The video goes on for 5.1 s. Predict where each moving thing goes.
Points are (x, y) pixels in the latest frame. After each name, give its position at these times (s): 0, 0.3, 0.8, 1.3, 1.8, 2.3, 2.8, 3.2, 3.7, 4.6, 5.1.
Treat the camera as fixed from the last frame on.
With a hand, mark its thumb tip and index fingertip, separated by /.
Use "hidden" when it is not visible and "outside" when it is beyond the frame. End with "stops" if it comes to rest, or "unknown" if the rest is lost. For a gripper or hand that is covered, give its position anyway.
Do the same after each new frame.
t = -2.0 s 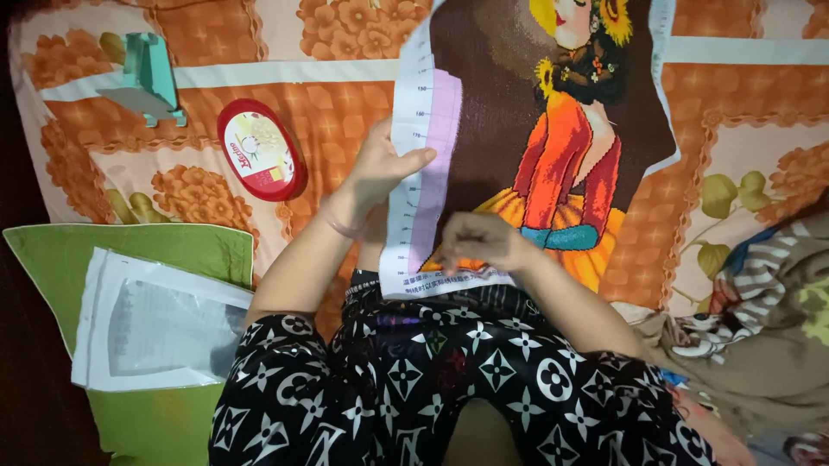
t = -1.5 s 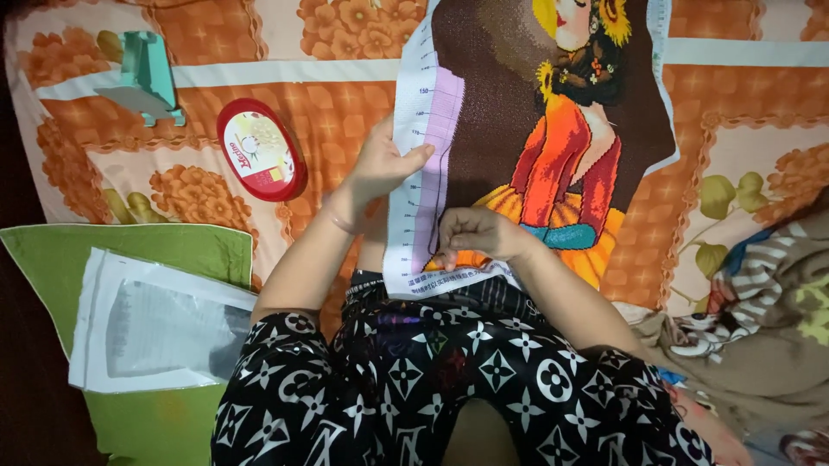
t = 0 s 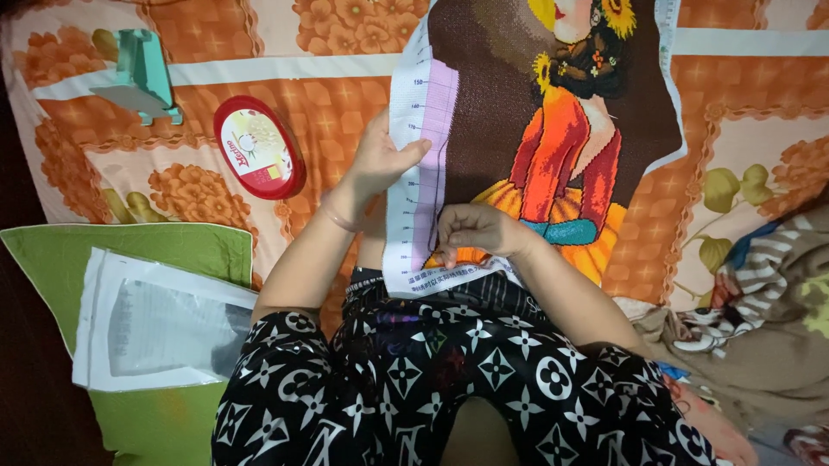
cross-stitch canvas with a woman's portrait: (527, 142) (529, 144) (527, 148) (526, 148) (526, 150) (535, 149) (536, 146) (538, 147) stops
sewing needle with dark brown thread: (435, 252) (449, 250) (497, 210) (498, 209) (499, 210) (513, 215) (496, 193) (479, 171) (471, 152) (478, 155) (482, 159)
left hand: (433, 135)/(423, 129) (435, 138)/(426, 126) (436, 132)/(431, 108) (436, 100)/(437, 79) (436, 101)/(438, 81) (466, 162)/(449, 130) (453, 136)/(450, 126) (458, 145)/(452, 137) (460, 148)/(454, 130) (471, 146)/(465, 127) (478, 149)/(470, 128)
right hand: (450, 240)/(445, 245) (466, 241)/(456, 246) (515, 189)/(511, 187) (511, 190)/(510, 190) (512, 191)/(510, 191) (542, 192)/(536, 181) (594, 302)/(590, 285) (498, 164)/(487, 165) (489, 154)/(476, 151) (498, 149)/(487, 151) (501, 150)/(491, 154)

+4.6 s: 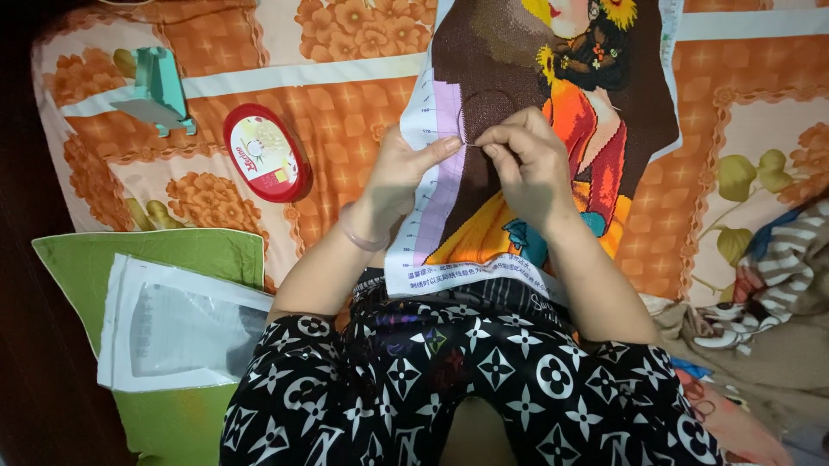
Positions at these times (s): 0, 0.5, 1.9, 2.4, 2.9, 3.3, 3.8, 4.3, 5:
sewing needle with dark brown thread: (471, 145) (476, 148) (460, 154) (566, 177) (477, 158) (472, 148) (475, 149) (480, 152) (474, 156)
right hand: (491, 138)/(480, 141) (494, 139)/(485, 144) (468, 143)/(466, 147) (638, 145)/(647, 140) (499, 152)/(489, 153) (498, 149)/(481, 147) (494, 141)/(483, 146) (497, 144)/(488, 147) (491, 147)/(482, 152)

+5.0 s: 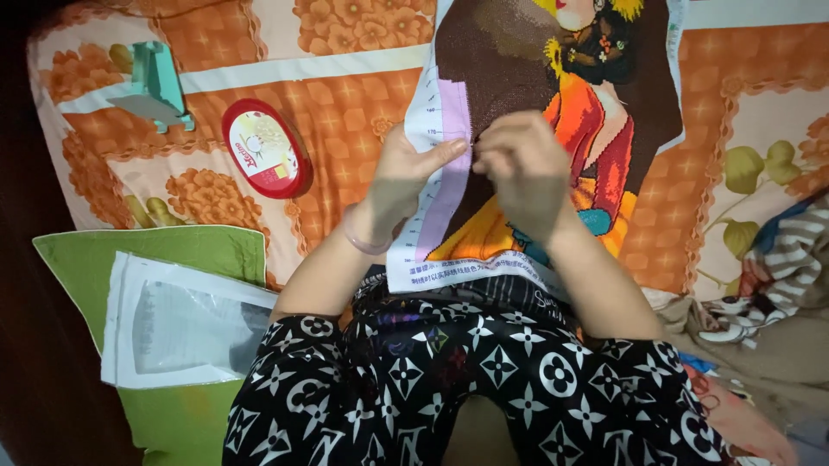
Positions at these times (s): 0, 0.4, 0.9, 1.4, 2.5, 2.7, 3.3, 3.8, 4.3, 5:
sewing needle with dark brown thread: (475, 151) (562, 133) (470, 149) (473, 149) (479, 151) (460, 154) (521, 143) (469, 154) stops
right hand: (492, 142)/(484, 146) (607, 133)/(603, 128) (496, 152)/(481, 150) (492, 150)/(481, 149) (485, 144)/(486, 142) (471, 143)/(467, 154) (547, 131)/(542, 138) (496, 152)/(478, 152) (493, 159)/(477, 151) (487, 153)/(477, 151)

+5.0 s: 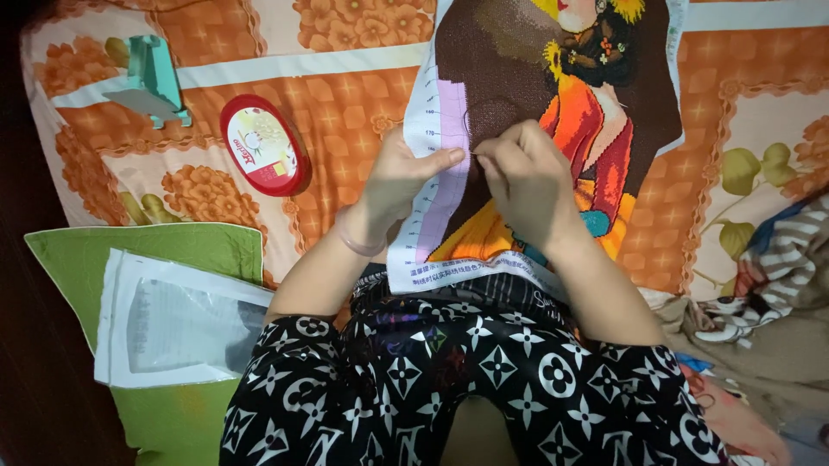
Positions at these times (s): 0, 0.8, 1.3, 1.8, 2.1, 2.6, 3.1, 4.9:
sewing needle with dark brown thread: (474, 154) (477, 152) (481, 152) (625, 149) (475, 165) (470, 155) (474, 154) hidden
right hand: (490, 151)/(480, 150) (497, 143)/(486, 147) (485, 148)/(486, 146) (693, 138)/(693, 128) (494, 163)/(489, 159) (498, 161)/(481, 151) (494, 148)/(481, 151) unknown

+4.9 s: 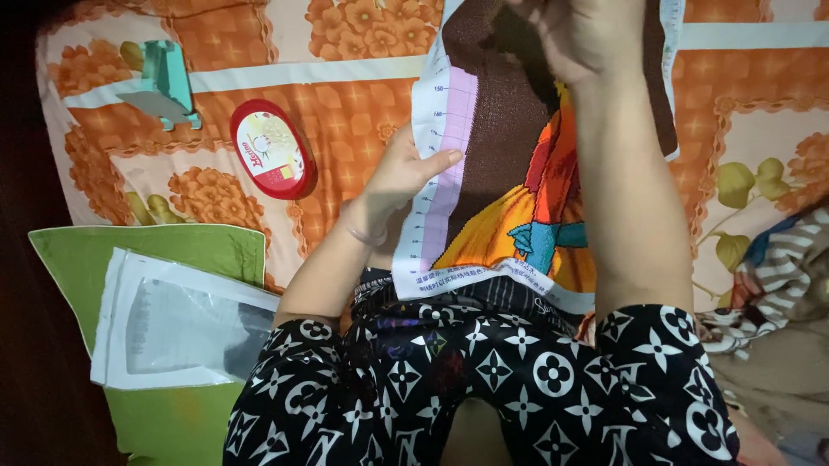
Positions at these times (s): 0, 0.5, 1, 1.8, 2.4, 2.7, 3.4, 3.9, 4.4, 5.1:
sewing needle with dark brown thread: hidden (509, 28) (499, 78) (483, 158) (527, 138) (606, 139) (489, 211) (474, 200) (474, 199) (479, 221)
left hand: (461, 151)/(463, 123) (459, 155)/(457, 114) (455, 153)/(451, 107) (465, 154)/(456, 120) (465, 152)/(459, 129) (455, 148)/(454, 119) (452, 143)/(437, 91) (447, 97)/(439, 71) (429, 38)/(417, 33) (455, 150)/(447, 137)

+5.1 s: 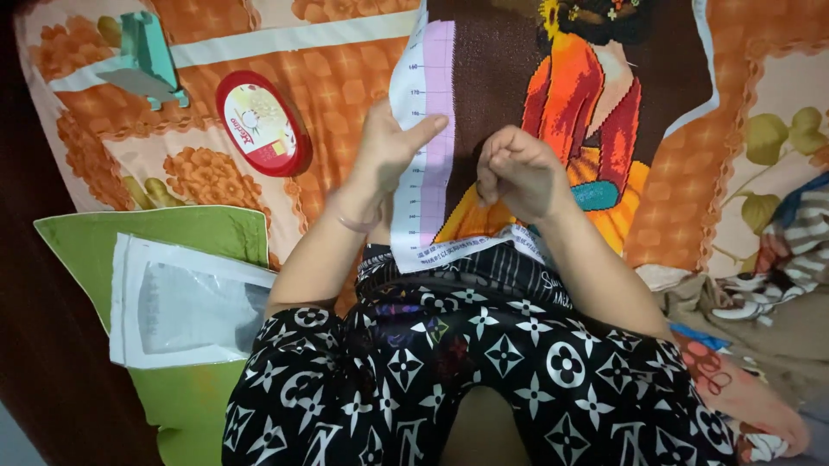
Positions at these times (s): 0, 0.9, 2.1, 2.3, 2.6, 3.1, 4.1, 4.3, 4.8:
cross-stitch canvas with a woman's portrait: (534, 97) (542, 88) stops
sewing needle with dark brown thread: (481, 193) (467, 109) (472, 112) stops
left hand: (451, 115)/(442, 101) (452, 111)/(444, 87) (461, 107)/(449, 95) (461, 109)/(450, 98) (464, 108)/(449, 103) (473, 110)/(461, 100) (469, 96)/(459, 78) (469, 98)/(457, 76) (469, 104)/(459, 88)
right hand: (492, 157)/(487, 154) (490, 113)/(477, 104) (498, 105)/(485, 104) (497, 107)/(486, 104) (498, 105)/(488, 105) (487, 102)/(482, 106) (503, 100)/(484, 96) (502, 106)/(484, 102) (494, 107)/(482, 106)

